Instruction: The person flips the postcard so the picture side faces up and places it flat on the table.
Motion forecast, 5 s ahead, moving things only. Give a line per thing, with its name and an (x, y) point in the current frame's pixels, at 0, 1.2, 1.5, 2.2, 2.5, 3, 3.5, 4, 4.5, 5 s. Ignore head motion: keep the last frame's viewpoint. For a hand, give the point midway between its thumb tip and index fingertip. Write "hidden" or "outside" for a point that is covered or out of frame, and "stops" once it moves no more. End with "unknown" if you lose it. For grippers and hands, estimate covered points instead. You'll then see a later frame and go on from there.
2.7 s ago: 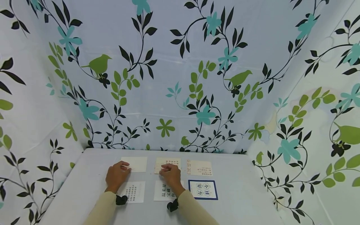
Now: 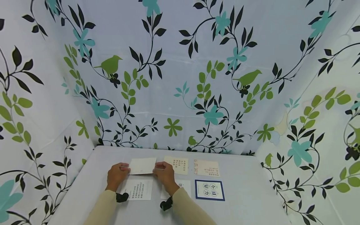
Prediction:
right hand: (151, 167) (155, 168) (155, 168) (156, 167) stops

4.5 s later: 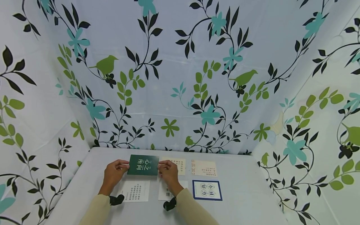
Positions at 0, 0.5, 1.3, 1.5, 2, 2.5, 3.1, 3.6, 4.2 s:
left hand: (126, 164) (125, 163) (127, 165) (126, 165) (126, 167) (125, 169) (124, 171) stops
right hand: (156, 164) (153, 166) (154, 166) (154, 166) (154, 167) (154, 168) (153, 170) stops

